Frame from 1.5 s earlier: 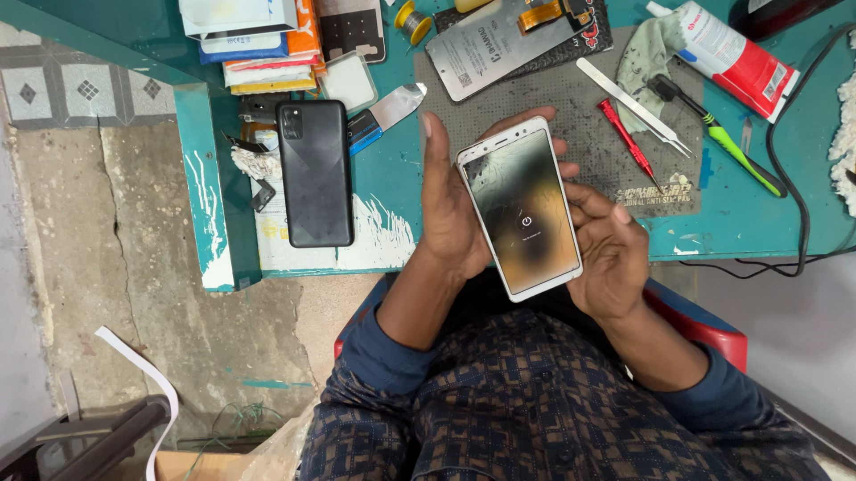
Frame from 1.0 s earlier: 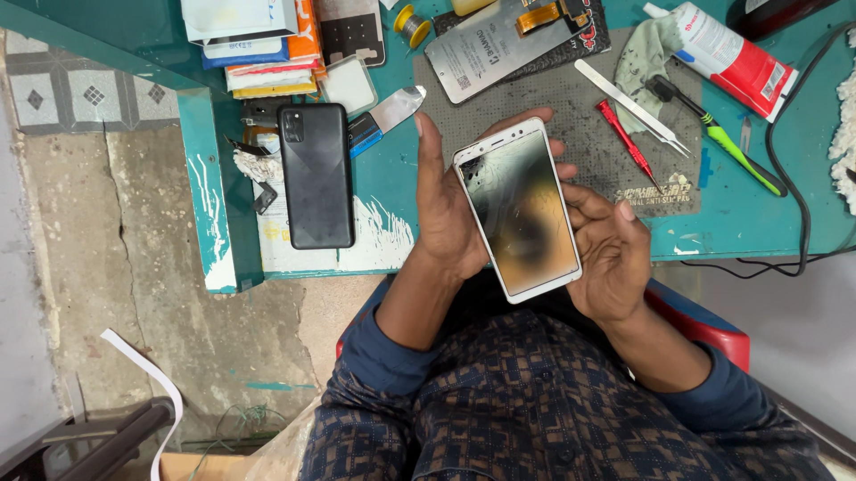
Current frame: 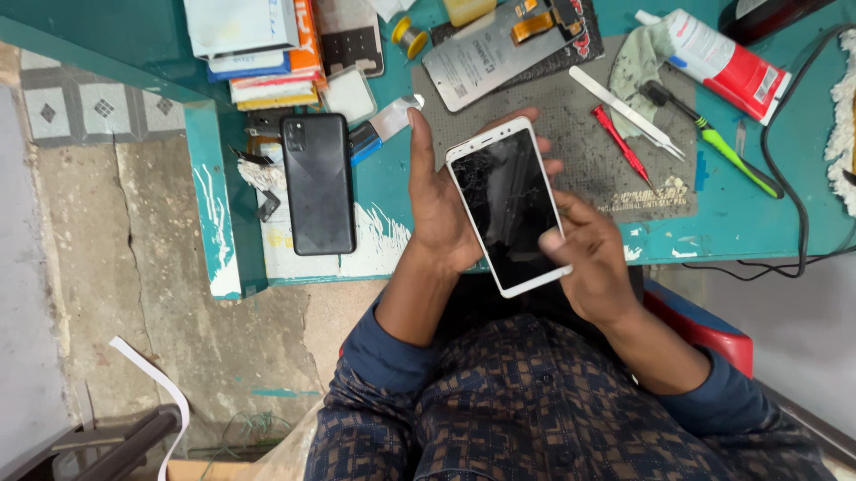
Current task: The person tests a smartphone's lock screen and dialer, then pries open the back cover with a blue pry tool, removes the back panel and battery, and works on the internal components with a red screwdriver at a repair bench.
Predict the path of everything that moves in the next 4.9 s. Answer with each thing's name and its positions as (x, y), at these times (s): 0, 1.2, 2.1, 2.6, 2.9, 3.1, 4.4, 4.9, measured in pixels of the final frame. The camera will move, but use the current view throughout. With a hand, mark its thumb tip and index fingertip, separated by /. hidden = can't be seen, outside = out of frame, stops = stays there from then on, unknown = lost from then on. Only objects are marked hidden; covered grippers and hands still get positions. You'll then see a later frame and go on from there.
white smartphone with cracked screen: (510, 207) (525, 179) (531, 211) (541, 206) (531, 190) (525, 185) (537, 178) (545, 175)
metal pry tool with blue and black handle: (379, 128) (379, 128) (379, 128) (379, 128) (394, 132) (403, 86) (674, 251) (672, 254)
small white square plastic box: (348, 96) (348, 96) (348, 96) (348, 103) (373, 111) (380, 115) stops
left hand: (399, 122)/(532, 117) (553, 226)/(537, 136) (555, 269)/(530, 136) (568, 270)/(530, 136) (563, 265)/(533, 147) (564, 264)/(532, 149) (603, 248)/(544, 143) (611, 246)/(553, 141)
right hand: (549, 236)/(533, 194) (531, 228)/(540, 179) (450, 155)/(445, 126) (399, 130)/(376, 99) (409, 145)/(413, 124) (426, 106)/(425, 94) (605, 240)/(626, 222) (611, 235)/(631, 226)

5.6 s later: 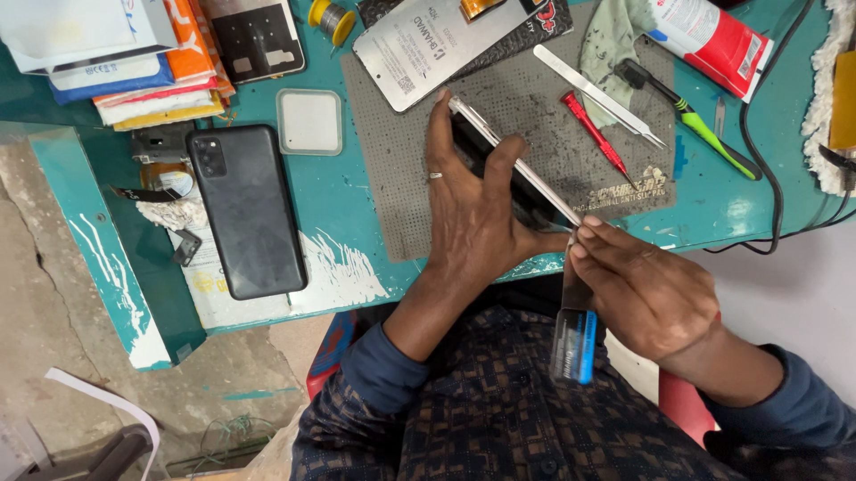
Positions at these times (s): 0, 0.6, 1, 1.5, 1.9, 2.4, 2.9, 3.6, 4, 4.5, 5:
white smartphone with cracked screen: (512, 166) (506, 164) (504, 166) (509, 172) (506, 172) (505, 173) (516, 174) (530, 172) (493, 141) (524, 188) (520, 170)
metal pry tool with blue and black handle: (576, 310) (567, 305) (575, 310) (726, 296) (662, 307) (617, 322) (690, 181) (582, 96) (499, 187) (534, 131) (718, 219)
left hand: (586, 241)/(520, 133) (582, 235)/(512, 135) (580, 237)/(507, 135) (583, 243)/(500, 112) (578, 243)/(507, 116) (578, 242)/(504, 118) (579, 248)/(466, 124) (591, 241)/(472, 111) (585, 237)/(456, 121) (586, 238)/(459, 125) (581, 250)/(470, 115)
right hand: (572, 247)/(581, 247) (564, 249)/(571, 246) (567, 253)/(571, 243) (639, 230)/(662, 250) (588, 250)/(619, 261) (570, 265)/(588, 263) (585, 180)/(602, 172) (501, 105)/(517, 99) (496, 137)/(495, 121) (485, 116)/(492, 103) (614, 173)/(633, 184)

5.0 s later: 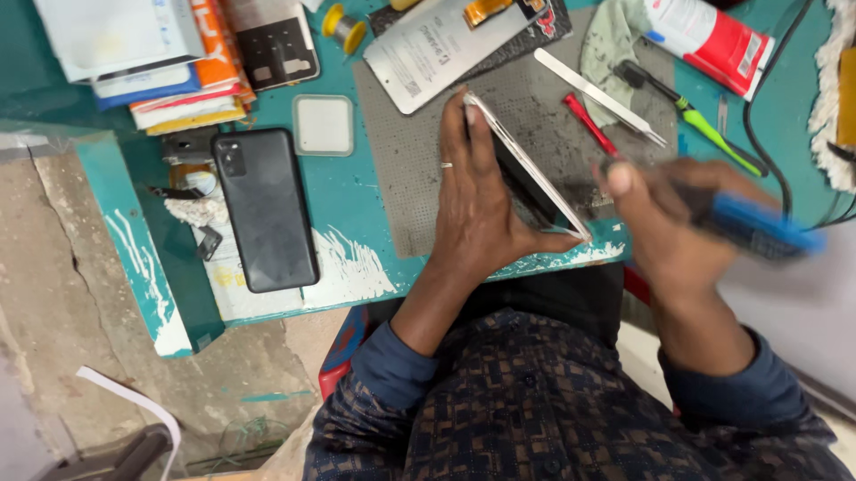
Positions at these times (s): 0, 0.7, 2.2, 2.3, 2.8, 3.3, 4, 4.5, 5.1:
white smartphone with cracked screen: (523, 168) (513, 170) (529, 198) (519, 192) (524, 186) (535, 180) (546, 174) (550, 170) (546, 163)
metal pry tool with blue and black handle: (716, 211) (605, 328) (690, 326) (681, 335) (658, 310) (653, 333) (715, 290) (680, 305) (625, 308)
left hand: (586, 249)/(472, 115) (580, 247)/(466, 117) (562, 216)/(519, 128) (556, 209)/(500, 123) (564, 214)/(501, 127) (573, 206)/(508, 116) (581, 206)/(517, 118) (585, 203)/(522, 115) (583, 199)/(520, 111)
right hand: (614, 170)/(634, 181) (576, 268)/(587, 257) (624, 261)/(667, 265) (612, 261)/(650, 271) (576, 230)/(614, 248) (583, 235)/(605, 238) (601, 235)/(619, 219) (600, 231)/(619, 208) (600, 227)/(608, 200)

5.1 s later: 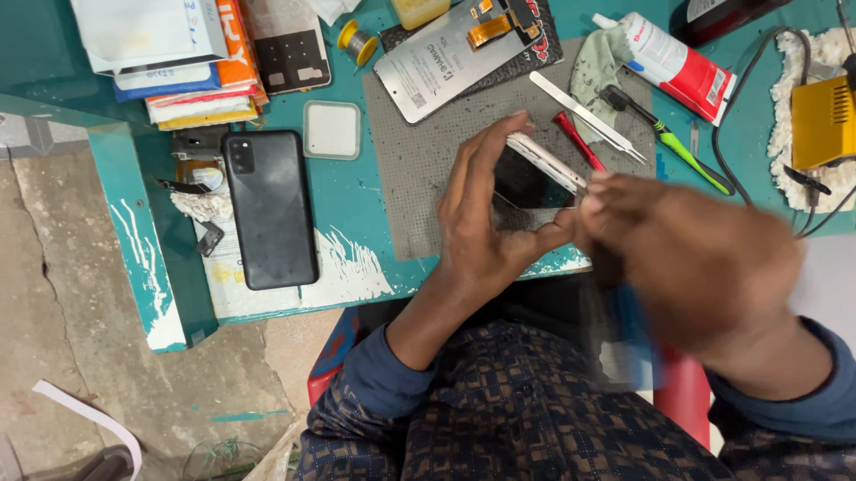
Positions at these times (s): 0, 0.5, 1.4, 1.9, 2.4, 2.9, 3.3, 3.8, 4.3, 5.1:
white smartphone with cracked screen: (540, 172) (542, 180) (491, 171) (496, 181) (505, 178) (506, 170) (512, 172) (489, 153) (510, 168) (501, 163)
metal pry tool with blue and black handle: (615, 301) (708, 263) (629, 261) (636, 289) (601, 300) (638, 172) (555, 158) (498, 205) (533, 140) (504, 130)
left hand: (574, 207)/(520, 122) (571, 208)/(514, 121) (507, 202)/(539, 174) (531, 205)/(528, 173) (539, 199)/(534, 177) (577, 227)/(563, 179) (578, 235)/(570, 200) (568, 241)/(557, 218) (580, 229)/(568, 191) (567, 227)/(562, 198)
right hand: (592, 227)/(600, 201) (613, 204)/(641, 207) (562, 220)/(579, 223) (572, 244)/(590, 248) (564, 245)/(577, 242) (550, 165)/(572, 153) (495, 147)/(505, 137) (497, 166)/(493, 151) (476, 130)/(484, 118) (469, 133)/(479, 123)

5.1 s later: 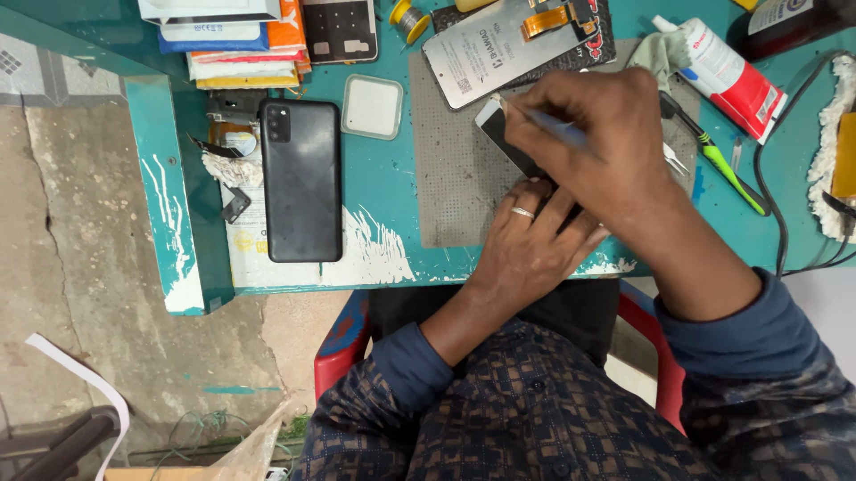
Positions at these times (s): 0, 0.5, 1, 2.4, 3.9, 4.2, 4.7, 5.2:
white smartphone with cracked screen: (534, 160) (540, 164) (537, 165) (506, 168) (514, 165) stops
metal pry tool with blue and black handle: (551, 124) (576, 45) (387, 72) stops
left hand: (594, 232)/(593, 202) (592, 223)/(599, 179) (582, 222)/(597, 183) (535, 216)/(435, 122) (545, 219)/(457, 105) (553, 224)/(465, 108) (559, 219)/(455, 122) (558, 225)/(458, 115)
right hand: (512, 125)/(523, 116) (538, 52)/(542, 31) (513, 59)/(519, 30) (546, 211)/(557, 192) (566, 250)/(550, 201) (576, 248)/(550, 180) (571, 250)/(549, 185) (569, 246)/(549, 182)

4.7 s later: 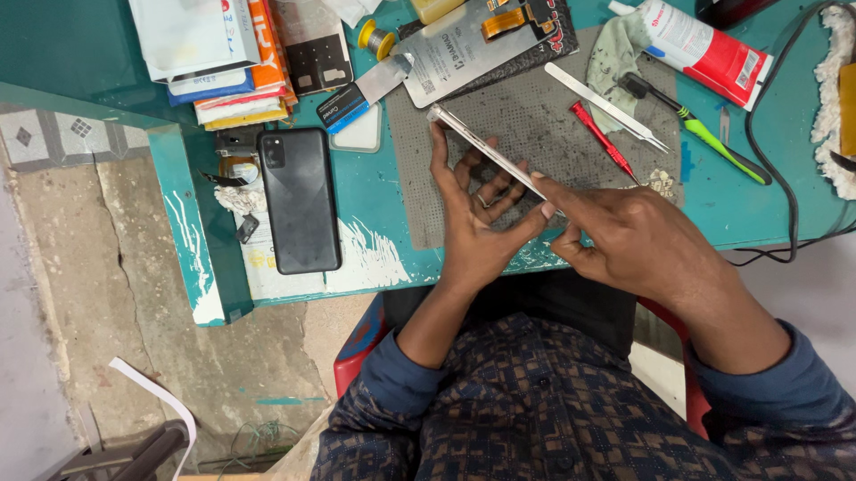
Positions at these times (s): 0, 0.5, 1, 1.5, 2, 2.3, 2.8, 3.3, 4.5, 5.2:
white smartphone with cracked screen: (498, 160) (498, 162) (497, 169) (498, 166) (497, 164) (506, 176) (520, 180) (519, 180) (530, 187) (504, 177)
left hand: (548, 210)/(438, 129) (547, 216)/(440, 123) (553, 226)/(440, 132) (557, 223)/(440, 131) (545, 203)/(428, 121) (549, 206)/(462, 127) (550, 214)/(481, 134) (554, 212)/(479, 133) (548, 218)/(495, 145) (538, 234)/(454, 118)
right hand: (565, 240)/(531, 178) (558, 236)/(529, 175) (555, 248)/(527, 180) (556, 248)/(528, 174) (561, 242)/(533, 176) (586, 190)/(586, 152) (567, 203)/(568, 175) (555, 200)/(562, 167) (575, 213)/(574, 181) (544, 218)/(542, 105)

